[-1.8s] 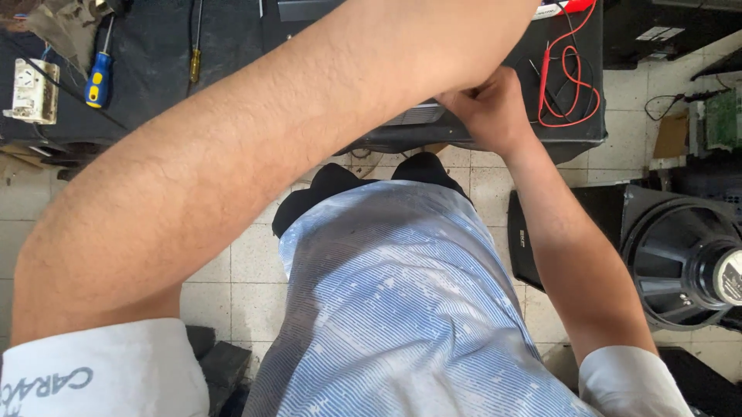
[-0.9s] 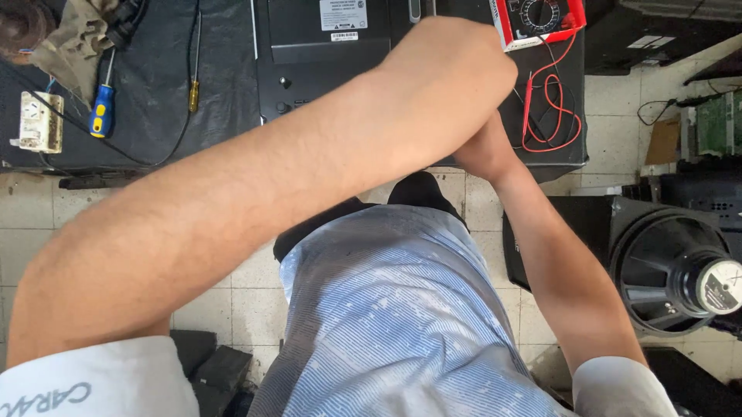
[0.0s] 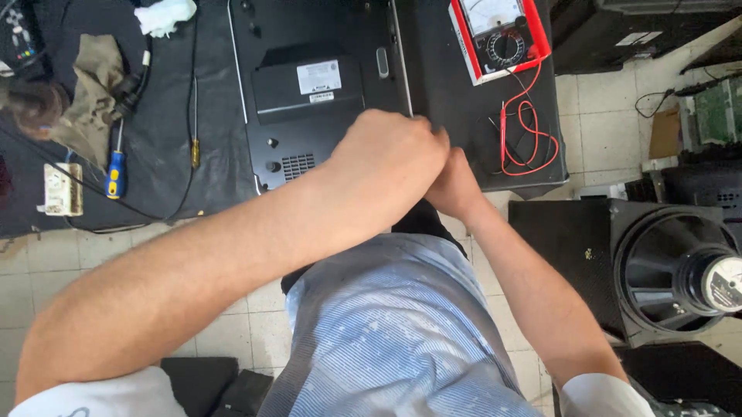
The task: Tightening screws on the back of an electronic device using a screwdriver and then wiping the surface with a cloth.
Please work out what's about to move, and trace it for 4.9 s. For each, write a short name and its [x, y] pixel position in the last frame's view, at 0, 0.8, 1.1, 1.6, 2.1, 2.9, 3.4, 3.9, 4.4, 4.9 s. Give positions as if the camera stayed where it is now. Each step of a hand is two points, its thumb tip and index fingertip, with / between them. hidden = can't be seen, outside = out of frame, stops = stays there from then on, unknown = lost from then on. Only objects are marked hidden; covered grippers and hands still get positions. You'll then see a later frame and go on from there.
left hand: [432, 164]/[413, 176] [408, 152]/[406, 175] [404, 166]/[408, 177] [409, 173]/[418, 171] [400, 166]/[405, 165] [362, 179]/[378, 188] [393, 163]/[393, 174] [383, 170]/[390, 174] [385, 168]/[384, 178] [401, 153]/[389, 185]
right hand: [415, 172]/[418, 177] [404, 184]/[417, 191] [399, 181]/[408, 188] [399, 176]/[412, 190] [399, 177]/[409, 182] [400, 179]/[400, 180] [387, 178]/[395, 178] [389, 178]/[398, 180] [390, 179]/[394, 177] [452, 178]/[456, 156]

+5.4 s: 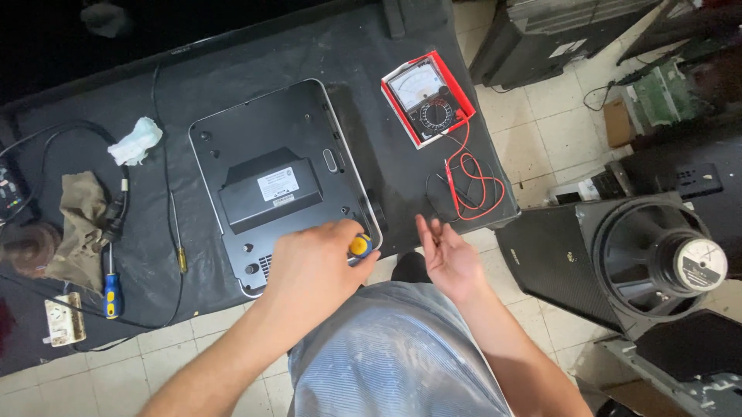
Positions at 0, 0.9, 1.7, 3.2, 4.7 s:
large blue and yellow screwdriver: [361, 244] [254, 313] [264, 313] [255, 334] [277, 286]
left hand: [372, 256]/[357, 235] [196, 314]/[221, 304] [219, 320]/[231, 304] [248, 361]/[241, 331] [291, 294]/[273, 275]
right hand: [444, 225]/[435, 220] [428, 213]/[429, 241] [350, 294]/[350, 288] [327, 292]/[336, 289] [332, 253]/[328, 248]

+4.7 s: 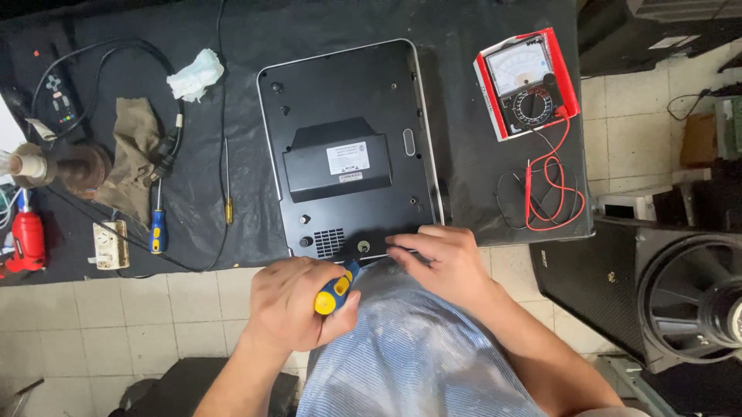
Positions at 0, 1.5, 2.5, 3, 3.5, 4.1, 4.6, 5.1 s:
large blue and yellow screwdriver: [342, 284] [364, 262] [365, 255] [367, 255] [367, 253] [364, 253] hidden hidden
left hand: [357, 296]/[338, 271] [371, 294]/[355, 255] [324, 280]/[358, 276] [373, 274]/[346, 270] [347, 272]/[343, 281] [341, 284]/[356, 266] [347, 292]/[365, 252] [343, 280]/[355, 248]
right hand: [392, 248]/[389, 241] [373, 252]/[381, 251] [373, 250]/[369, 249] [368, 254]/[355, 245] [374, 248]/[369, 247] [374, 244]/[377, 249] [383, 247]/[386, 252] [367, 263]/[360, 252]

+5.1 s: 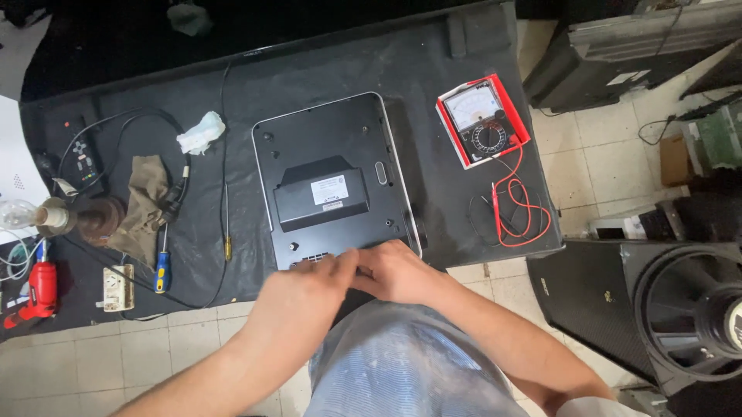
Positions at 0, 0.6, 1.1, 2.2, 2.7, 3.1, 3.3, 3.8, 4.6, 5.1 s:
left hand: [326, 295]/[336, 265] [348, 287]/[324, 290] [312, 291]/[333, 296] [316, 292]/[328, 292] [334, 289]/[333, 286] [356, 283]/[322, 271] [318, 292]/[332, 278] [324, 284]/[333, 297] [318, 285]/[332, 297] [313, 291]/[336, 278]

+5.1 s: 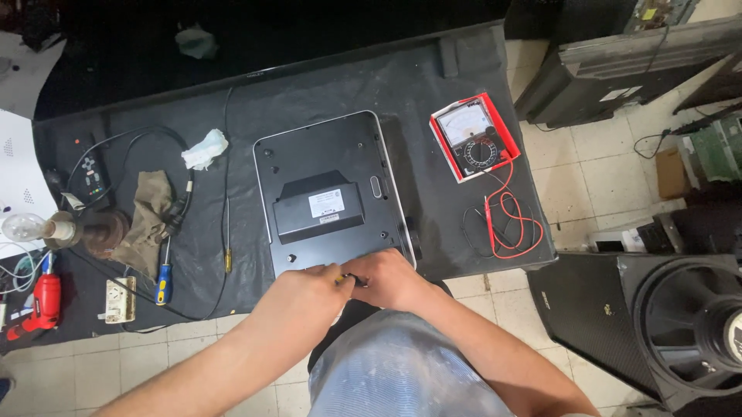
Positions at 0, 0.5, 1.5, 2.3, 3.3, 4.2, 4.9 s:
large blue and yellow screwdriver: [347, 278] [348, 280] [210, 353] [147, 365] [183, 356] [254, 326] [264, 294]
left hand: [311, 300]/[334, 288] [332, 292]/[320, 313] [161, 374]/[168, 338] [91, 390]/[132, 361] [168, 393]/[168, 364] [262, 336]/[264, 319] [264, 315]/[259, 290]
right hand: [347, 286]/[351, 282] [344, 288]/[338, 280] [497, 287]/[497, 272] [302, 325]/[295, 326] [305, 292]/[301, 315] [313, 288]/[303, 273] [291, 303]/[263, 291]

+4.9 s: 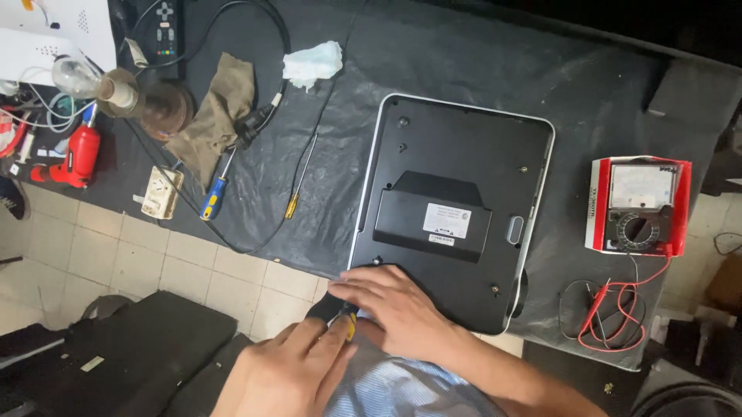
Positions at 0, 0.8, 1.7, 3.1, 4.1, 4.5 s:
large blue and yellow screwdriver: [348, 322] [345, 312] [349, 311] [357, 305] [349, 316] [350, 316]
left hand: [342, 348]/[345, 316] [342, 339]/[325, 301] [328, 338]/[336, 308] [337, 340]/[340, 297] [358, 342]/[327, 309] [359, 346]/[338, 301]
right hand: [357, 317]/[333, 293] [361, 301]/[338, 281] [360, 297]/[333, 277] [362, 295]/[341, 282] stops

